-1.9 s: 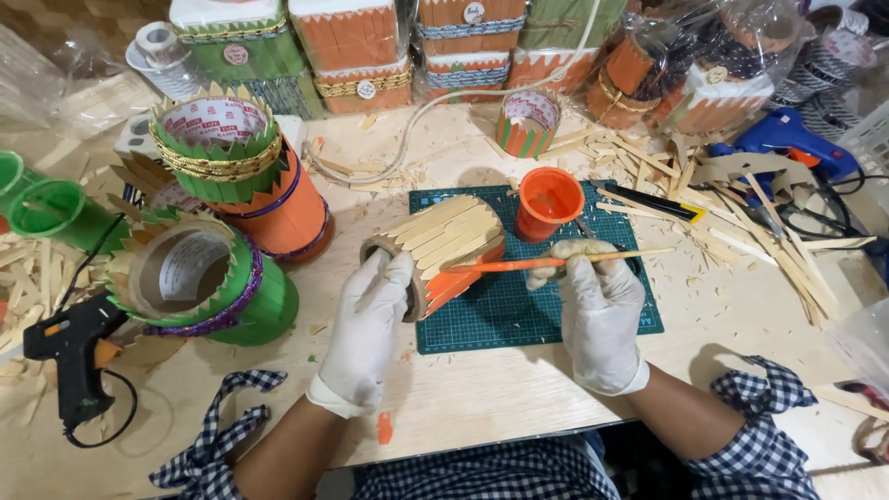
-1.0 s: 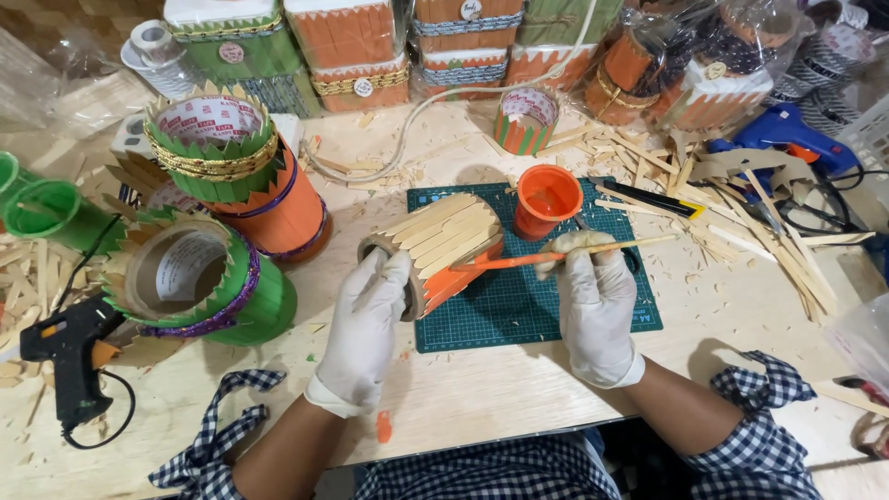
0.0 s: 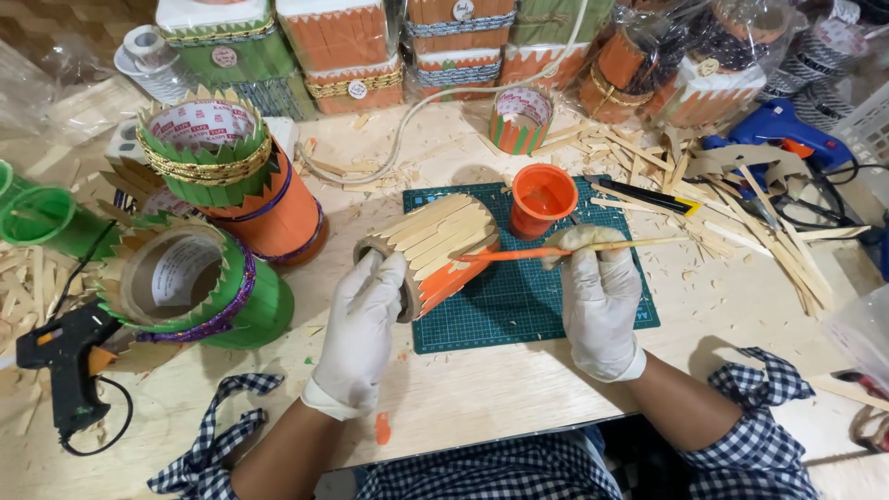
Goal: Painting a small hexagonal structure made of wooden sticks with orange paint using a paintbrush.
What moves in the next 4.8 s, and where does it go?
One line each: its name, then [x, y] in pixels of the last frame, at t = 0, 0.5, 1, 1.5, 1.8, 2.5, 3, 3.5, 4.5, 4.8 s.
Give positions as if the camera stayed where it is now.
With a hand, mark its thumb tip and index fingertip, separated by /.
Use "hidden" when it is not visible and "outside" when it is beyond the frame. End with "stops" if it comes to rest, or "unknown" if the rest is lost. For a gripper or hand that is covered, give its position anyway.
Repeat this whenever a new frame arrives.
orange-stained paintbrush: [567, 250] [663, 206] [616, 192] [646, 175] [644, 175] [662, 174] [633, 194] [621, 167] [718, 186] [591, 223]
left hand: [401, 246]/[408, 254] [386, 251]/[396, 266] [385, 256]/[396, 278] [382, 263]/[393, 291] [396, 264]/[399, 226] [381, 268]/[380, 241] [384, 259]/[394, 272] [386, 257]/[395, 256] [381, 271]/[387, 245] [379, 259]/[386, 249]
right hand: [583, 242]/[567, 247] [675, 199]/[649, 195] [599, 186]/[593, 189] [646, 164]/[630, 169] [639, 167]/[621, 168] [663, 165]/[643, 167] [644, 178]/[622, 180] [600, 164]/[587, 167] [726, 177]/[710, 172] [619, 208]/[598, 211]

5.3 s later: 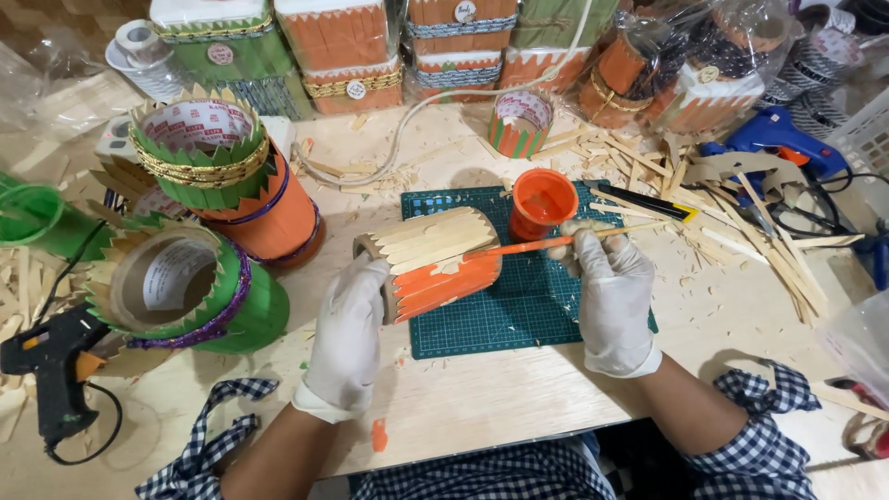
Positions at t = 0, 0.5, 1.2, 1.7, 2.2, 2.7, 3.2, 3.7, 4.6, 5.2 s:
orange-stained paintbrush: [569, 239] [585, 239] [571, 241] [569, 240] [587, 237] [578, 240] [584, 242] [595, 247] stops
left hand: [377, 266]/[382, 268] [379, 264]/[382, 283] [380, 275]/[382, 291] [386, 265]/[388, 274] [381, 275]/[383, 279] [374, 275]/[377, 295] [378, 269]/[380, 288] [377, 271]/[378, 286] [378, 270]/[379, 281] [378, 268]/[379, 278]
right hand: [579, 231]/[565, 232] [597, 228]/[580, 227] [575, 233]/[559, 234] [571, 230]/[557, 232] [597, 229]/[583, 227] [582, 237]/[570, 235] [595, 233]/[581, 231] [604, 237]/[590, 239] [610, 237]/[595, 240] [599, 239]/[587, 242]

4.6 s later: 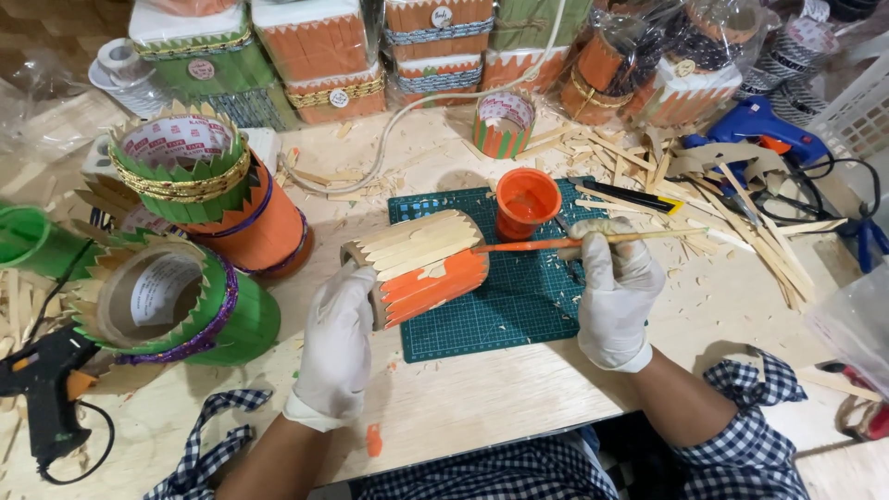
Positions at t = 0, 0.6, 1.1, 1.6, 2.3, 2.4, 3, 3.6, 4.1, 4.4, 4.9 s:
orange-stained paintbrush: [583, 242] [579, 242] [584, 243] [588, 245] [600, 254] [593, 254] [598, 251] [596, 251] [596, 254] [596, 252] [564, 252]
right hand: [591, 231]/[577, 234] [580, 233]/[568, 236] [587, 232]/[573, 238] [586, 235]/[570, 244] [591, 241]/[572, 246] [587, 242]/[570, 247] [591, 239]/[576, 245] [589, 241]/[572, 247] [591, 244]/[572, 249] [587, 242]/[569, 245] [575, 243]/[560, 247]

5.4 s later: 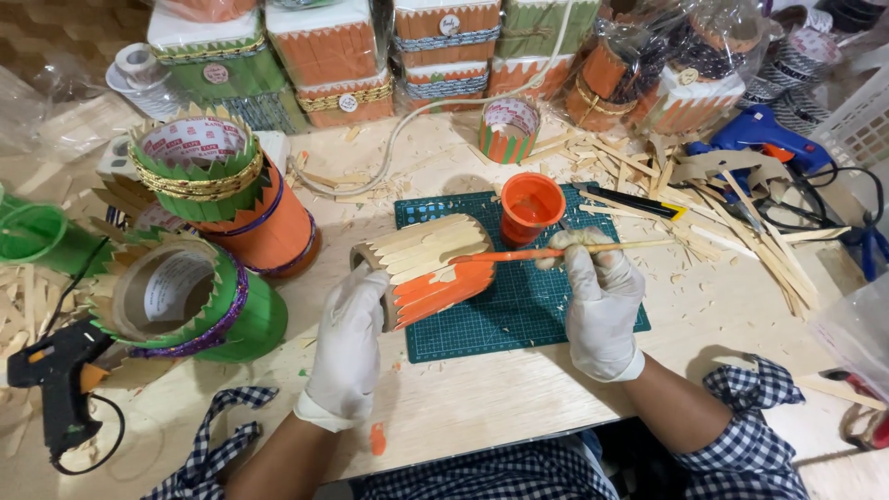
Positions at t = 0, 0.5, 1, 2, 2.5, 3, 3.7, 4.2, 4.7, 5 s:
orange-stained paintbrush: [561, 251] [548, 223] [548, 245] [551, 249] [544, 251] [550, 246] [610, 169] [599, 172] [629, 166] [585, 203]
left hand: [378, 277]/[383, 280] [378, 274]/[379, 266] [387, 276]/[399, 267] [386, 281]/[392, 250] [381, 288]/[387, 257] [374, 291]/[381, 264] [385, 276]/[377, 259] [386, 277]/[382, 256] [383, 276]/[388, 257] [382, 280]/[395, 263]
right hand: [573, 244]/[560, 245] [566, 210]/[538, 215] [572, 234]/[538, 239] [571, 240]/[542, 246] [558, 241]/[530, 249] [563, 237]/[534, 245] [601, 167]/[599, 171] [594, 169]/[582, 175] [641, 151]/[621, 156] [607, 190]/[579, 192]

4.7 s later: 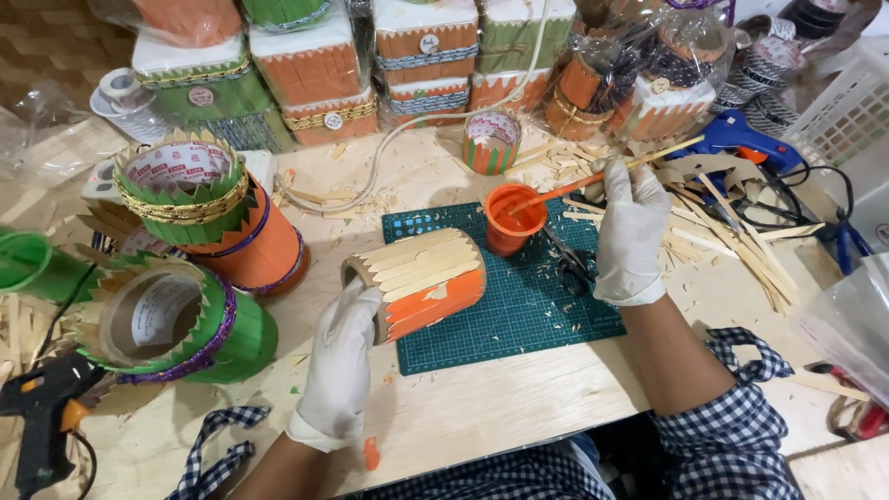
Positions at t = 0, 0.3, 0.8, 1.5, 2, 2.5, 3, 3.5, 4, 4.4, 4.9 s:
orange-stained paintbrush: [606, 175] [565, 213] [535, 251] [533, 254] [535, 255] [532, 256] [529, 257] [538, 253] stops
left hand: [370, 292]/[375, 272] [370, 296]/[383, 278] [374, 299]/[384, 276] [377, 296]/[386, 268] [381, 293]/[396, 282] [379, 303]/[388, 277] stops
right hand: [617, 161]/[598, 166] [584, 199]/[558, 203] [547, 239]/[525, 246] [542, 241]/[521, 251] [545, 242]/[523, 253] [541, 244]/[519, 255] [535, 242]/[514, 255] [546, 240]/[525, 251] [547, 237]/[525, 249] [553, 239]/[529, 250] [544, 240]/[522, 249]

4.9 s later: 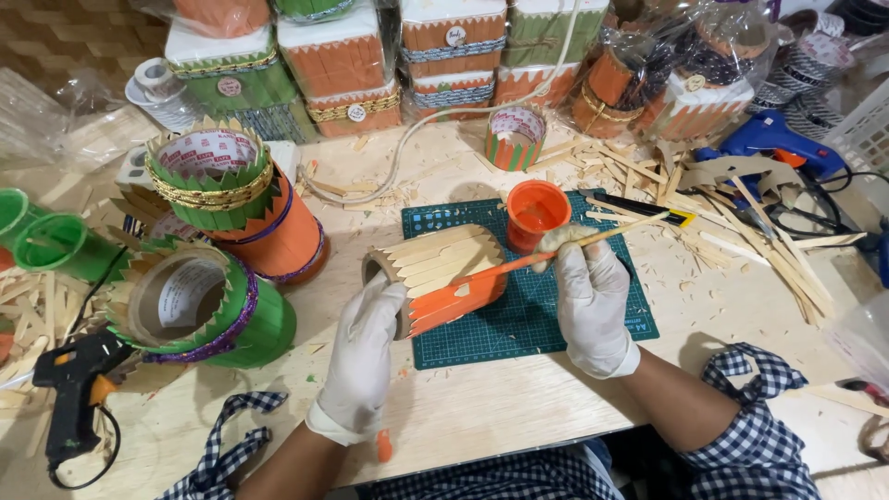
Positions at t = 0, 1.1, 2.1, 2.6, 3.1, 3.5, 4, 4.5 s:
wooden stick-covered cylinder, partly orange: [439, 278] [438, 278] [437, 279] [435, 277] [436, 275] [432, 273] [448, 253] [450, 237]
orange-stained paintbrush: [560, 251] [571, 242] [572, 243] [581, 234] [580, 232] [588, 230] [672, 190] [643, 194]
left hand: [391, 292]/[405, 267] [393, 290]/[404, 263] [389, 289]/[404, 271] [388, 288]/[403, 289] [383, 281]/[394, 281] [383, 274]/[387, 270] [413, 220]/[415, 220] [420, 213]/[431, 214]
right hand: [567, 237]/[543, 245] [578, 229]/[555, 239] [583, 228]/[560, 239] [585, 222]/[565, 234] [583, 223]/[563, 232] [599, 216]/[576, 225] [692, 191]/[674, 190] [648, 185]/[640, 184]

